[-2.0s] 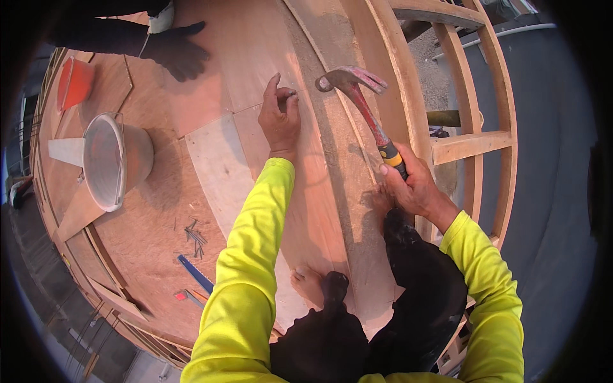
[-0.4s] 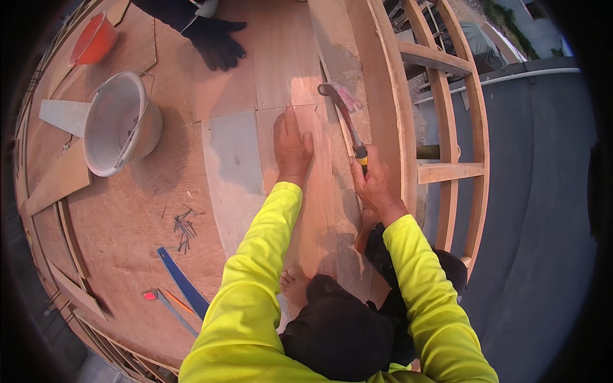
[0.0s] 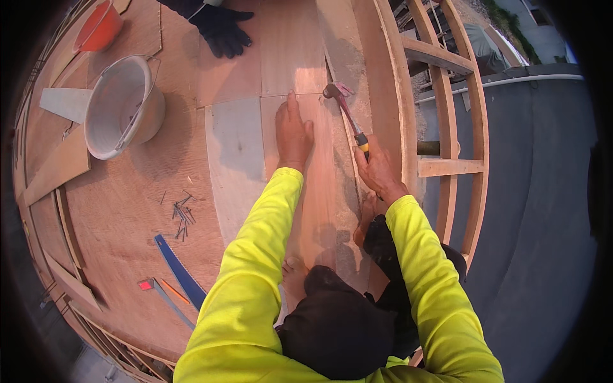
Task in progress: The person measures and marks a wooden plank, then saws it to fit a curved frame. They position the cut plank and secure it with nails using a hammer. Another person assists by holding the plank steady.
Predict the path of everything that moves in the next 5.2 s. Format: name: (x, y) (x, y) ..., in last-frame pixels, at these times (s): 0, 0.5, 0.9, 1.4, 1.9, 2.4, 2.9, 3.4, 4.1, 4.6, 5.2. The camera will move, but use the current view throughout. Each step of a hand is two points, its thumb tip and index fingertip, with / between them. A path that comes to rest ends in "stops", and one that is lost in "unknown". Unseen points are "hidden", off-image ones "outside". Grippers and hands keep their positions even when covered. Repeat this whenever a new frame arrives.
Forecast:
claw hammer with red shaft and black-yellow grip: (355, 128) (364, 114) (379, 123) (342, 119) (334, 158) (339, 178) (338, 174) (327, 149) (302, 119) (320, 99) (306, 111)
left hand: (307, 118)/(289, 88) (302, 126)/(281, 93) (293, 127)/(283, 97) (234, 210)/(230, 205) (180, 212)/(177, 212) (180, 187)/(178, 189) (256, 101)/(257, 97) (267, 99)/(264, 95) (268, 99)/(267, 96) (267, 122)/(239, 108) (265, 123)/(232, 108)
right hand: (357, 145)/(364, 142) (352, 143)/(362, 136) (354, 142)/(362, 137) (346, 145)/(355, 138) (334, 180)/(339, 186) (335, 200)/(338, 204) (331, 199)/(334, 202) (322, 175)/(326, 172) (309, 143)/(317, 135) (313, 138)/(322, 125) (312, 135)/(320, 126)

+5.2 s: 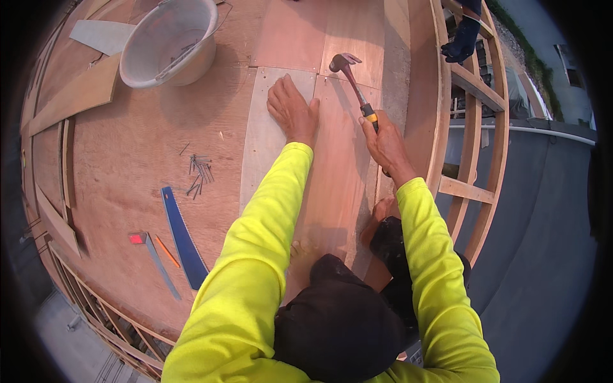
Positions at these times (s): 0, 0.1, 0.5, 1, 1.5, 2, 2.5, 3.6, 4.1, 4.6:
claw hammer with red shaft and black-yellow grip: (361, 100) (374, 87) (395, 94) (356, 106) (372, 124) (392, 165) (357, 233) (351, 244) (332, 242) (329, 239)
small steel nail: hidden hidden hidden hidden hidden hidden (287, 240) (300, 214) (301, 219) (298, 223)
left hand: (314, 100)/(288, 77) (312, 103)/(285, 78) (311, 118)/(282, 92) (316, 113)/(283, 87) (225, 155)/(221, 149) (183, 144)/(179, 144) (270, 236)/(264, 226) (288, 200)/(287, 196) (300, 200)/(299, 198) (302, 201)/(302, 198)
right hand: (361, 123)/(370, 117) (363, 118)/(371, 112) (363, 125)/(373, 117) (361, 126)/(370, 121) (368, 144)/(373, 147) (376, 179)/(374, 189) (349, 250)/(348, 259) (339, 264)/(341, 262) (326, 265)/(334, 255) (328, 260)/(336, 251)

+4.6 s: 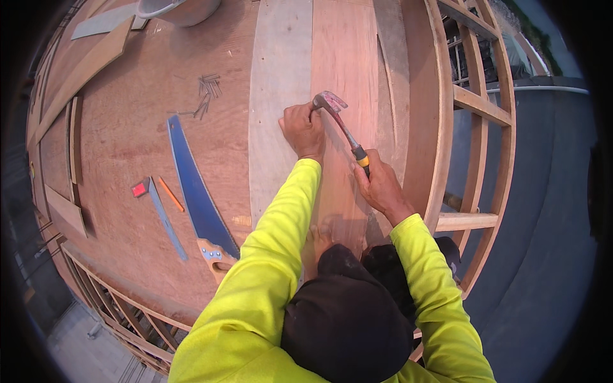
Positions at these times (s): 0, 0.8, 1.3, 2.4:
claw hammer with red shaft and black-yellow grip: (351, 141) (360, 133) (374, 144) (358, 138)
left hand: (317, 110)/(316, 106) (315, 119)/(295, 103) (314, 138)/(273, 116) (316, 139)/(273, 119)
right hand: (354, 166)/(362, 155) (358, 161)/(367, 150) (363, 166)/(371, 153) (367, 156)/(373, 150)

